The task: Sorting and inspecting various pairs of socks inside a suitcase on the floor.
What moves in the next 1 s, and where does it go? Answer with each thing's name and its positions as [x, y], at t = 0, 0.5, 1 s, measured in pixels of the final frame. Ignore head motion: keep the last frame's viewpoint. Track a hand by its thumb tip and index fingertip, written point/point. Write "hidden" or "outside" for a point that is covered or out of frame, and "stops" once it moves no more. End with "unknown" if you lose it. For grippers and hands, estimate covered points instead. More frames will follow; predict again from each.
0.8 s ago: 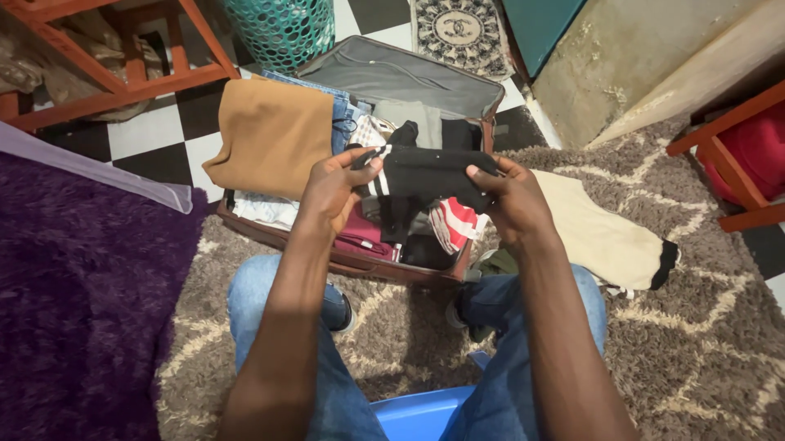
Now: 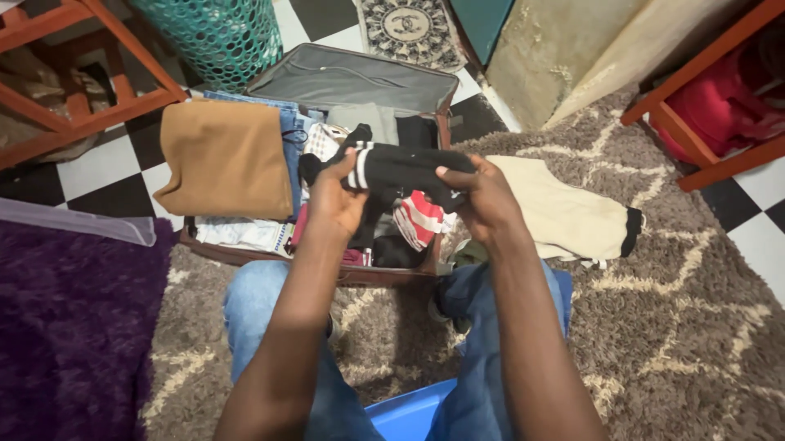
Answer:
black sock with white stripes: [408, 169] [486, 167] [525, 164]
left hand: [350, 152]/[356, 146] [417, 176]/[431, 175] [421, 178]/[429, 179]
right hand: [441, 170]/[442, 159] [495, 153]/[489, 149] [538, 154]/[539, 150]

